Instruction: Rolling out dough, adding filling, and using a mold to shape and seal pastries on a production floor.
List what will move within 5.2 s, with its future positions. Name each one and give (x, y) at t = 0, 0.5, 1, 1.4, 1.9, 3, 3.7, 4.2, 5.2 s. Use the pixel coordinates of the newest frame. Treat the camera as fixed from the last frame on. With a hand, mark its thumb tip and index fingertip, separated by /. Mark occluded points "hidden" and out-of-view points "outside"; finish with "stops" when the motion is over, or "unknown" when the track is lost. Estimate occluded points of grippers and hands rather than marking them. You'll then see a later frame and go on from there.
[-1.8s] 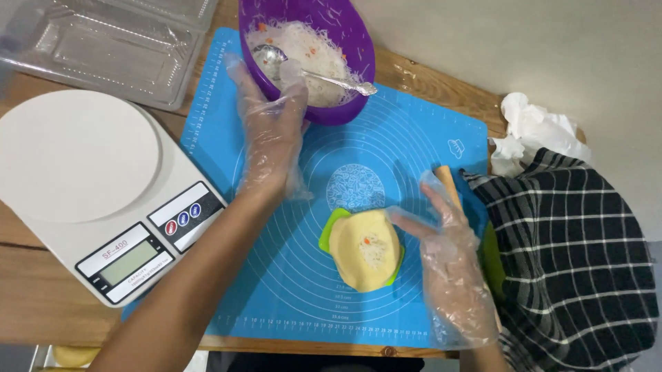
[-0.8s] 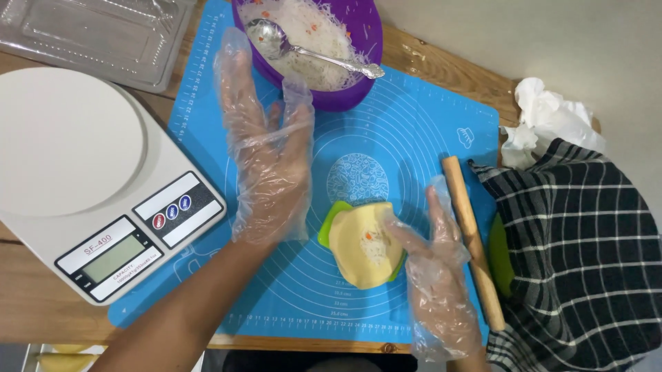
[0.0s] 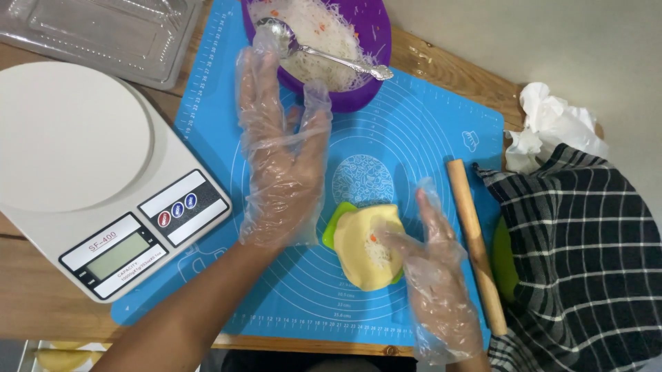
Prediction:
green plastic pastry mold: (362, 243) (362, 243) (362, 243) (362, 243) (373, 247) (374, 250) (372, 250) (358, 244) (382, 187)
filled yellow pastry dough: (369, 247) (369, 247) (369, 247) (369, 247) (373, 251) (374, 254) (372, 254) (358, 245) (380, 185)
left hand: (328, 114)/(268, 54) (331, 122)/(279, 61) (333, 118)/(299, 63) (380, 177)/(402, 153) (397, 225)/(371, 219) (399, 226)/(368, 222) (392, 226)/(388, 213) (330, 225)/(337, 212) (360, 165)/(370, 136)
right hand: (385, 241)/(411, 199) (382, 271)/(384, 265) (388, 278)/(378, 260) (419, 261)/(447, 228) (415, 270)/(391, 266) (406, 261)/(421, 250) (400, 259)/(389, 250) (469, 284)/(425, 256) (435, 214)/(424, 183)

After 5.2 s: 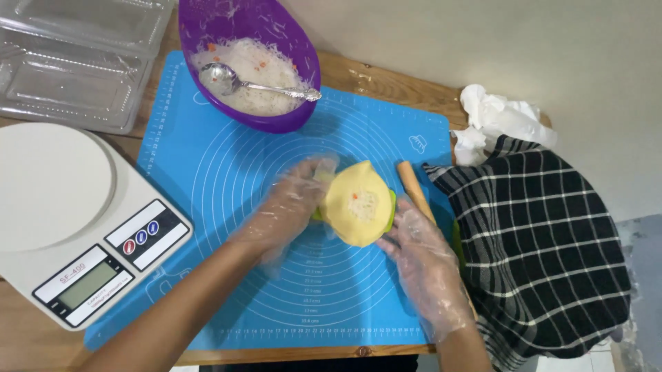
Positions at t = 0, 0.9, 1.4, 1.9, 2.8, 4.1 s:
green plastic pastry mold: (357, 207) (368, 187) (368, 184) (359, 197) (357, 210) (362, 203)
filled yellow pastry dough: (358, 205) (369, 184) (368, 182) (360, 194) (357, 208) (360, 200)
left hand: (326, 188)/(337, 161) (345, 184)/(340, 149) (338, 184)/(337, 145) (327, 185)/(333, 144) (331, 183)/(337, 145) (327, 178)/(332, 137)
right hand: (402, 228)/(395, 199) (398, 216)/(415, 189) (402, 217)/(419, 189) (404, 225)/(422, 162) (384, 201)/(388, 166) (415, 231)/(418, 201)

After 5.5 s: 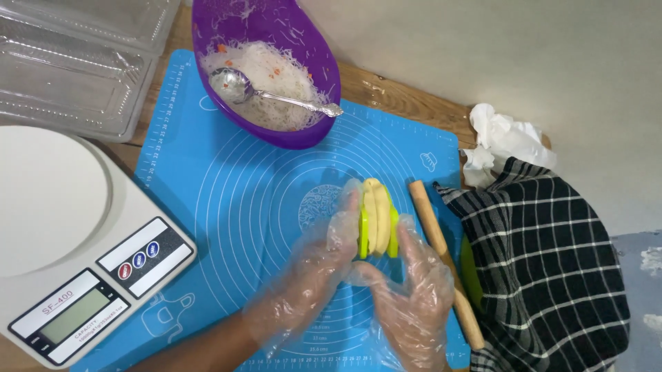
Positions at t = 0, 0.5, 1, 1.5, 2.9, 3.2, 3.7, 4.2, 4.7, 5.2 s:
green plastic pastry mold: (378, 222) (391, 226) (381, 244) (384, 237) (372, 260) (373, 241) (330, 208) (352, 231) (375, 258) (367, 230)
filled yellow pastry dough: (378, 217) (388, 205) (373, 244) (378, 244) (363, 258) (354, 233) (360, 243) (365, 252) (370, 261) hidden
strip of dough trimming: hidden hidden hidden hidden hidden (414, 231) (341, 327) (386, 274) stops
left hand: (361, 232)/(359, 186) (371, 243)/(352, 179) (386, 268)/(376, 223) (383, 262)/(370, 234) (363, 275)/(369, 245) (363, 262)/(368, 210) (326, 209)/(324, 183) (353, 253)/(339, 184) (378, 284)/(362, 244) (352, 238)/(337, 185)
right hand: (353, 269)/(404, 225) (405, 254)/(416, 213) (430, 210)/(374, 222) (418, 203)/(390, 218) (390, 244)/(387, 248) (439, 233)/(421, 203) (370, 307)/(361, 314) (417, 251)/(410, 234) (415, 207)/(381, 231) (407, 239)/(408, 203)

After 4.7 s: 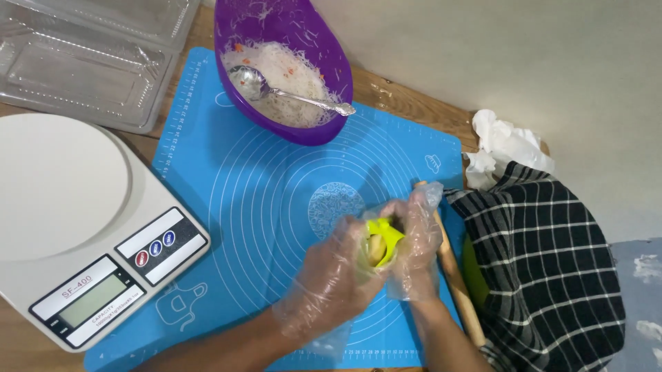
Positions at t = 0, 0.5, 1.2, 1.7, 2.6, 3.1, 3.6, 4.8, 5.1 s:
green plastic pastry mold: (382, 243) (374, 217) (356, 218) (354, 210) (378, 244) (321, 229) (286, 334) hidden hidden
filled yellow pastry dough: (376, 247) hidden hidden (360, 215) (364, 239) (366, 253) outside outside outside
left hand: (384, 269)/(370, 229) (360, 224)/(344, 175) (361, 248)/(341, 185) (345, 208)/(341, 179) (401, 280)/(404, 228) (323, 217)/(314, 183) outside/(234, 340) outside outside
right hand: (419, 195)/(386, 219) (413, 225)/(413, 192) (361, 257)/(374, 211) (383, 242)/(393, 206) (405, 232)/(396, 209) (397, 253)/(381, 228) outside outside outside

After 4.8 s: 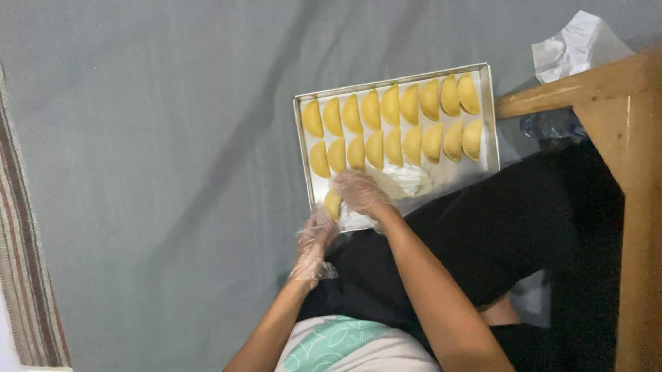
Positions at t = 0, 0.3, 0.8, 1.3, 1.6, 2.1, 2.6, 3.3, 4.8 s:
left hand: (339, 217)/(321, 208) (342, 218)/(325, 204) (346, 224)/(330, 206) (348, 233)/(342, 204) (354, 228)/(347, 201) (398, 199)/(392, 200) (411, 194)/(409, 192) (411, 183)/(410, 187) (377, 222)/(381, 211)
right hand: (334, 182)/(332, 180) (331, 185)/(328, 180) (328, 186)/(323, 176) (368, 169)/(369, 156) (437, 216)/(439, 201) (470, 310)/(465, 298) (481, 313)/(477, 297) (494, 309)/(488, 297) (509, 317)/(501, 303)

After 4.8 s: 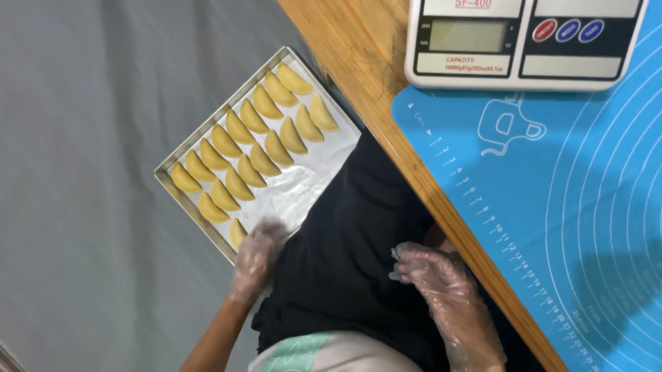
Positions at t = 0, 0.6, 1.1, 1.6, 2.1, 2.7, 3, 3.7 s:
left hand: (284, 238)/(283, 226) (269, 249)/(271, 248) (290, 246)/(291, 225) (280, 254)/(281, 245) (243, 337)/(252, 328) (282, 248)/(278, 246) (251, 300)/(258, 291) (216, 311)/(224, 307)

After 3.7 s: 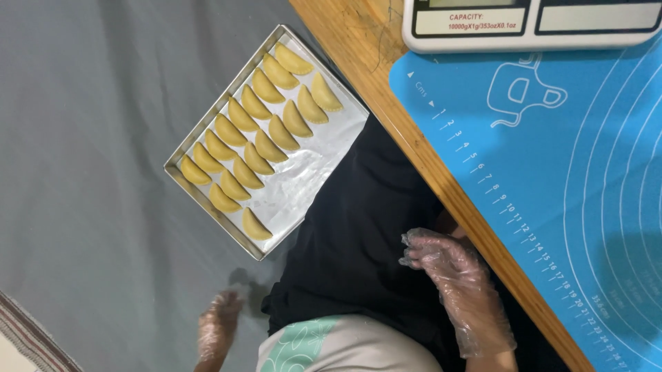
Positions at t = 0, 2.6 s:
right hand: (423, 257)/(413, 247) (346, 198)/(366, 176)

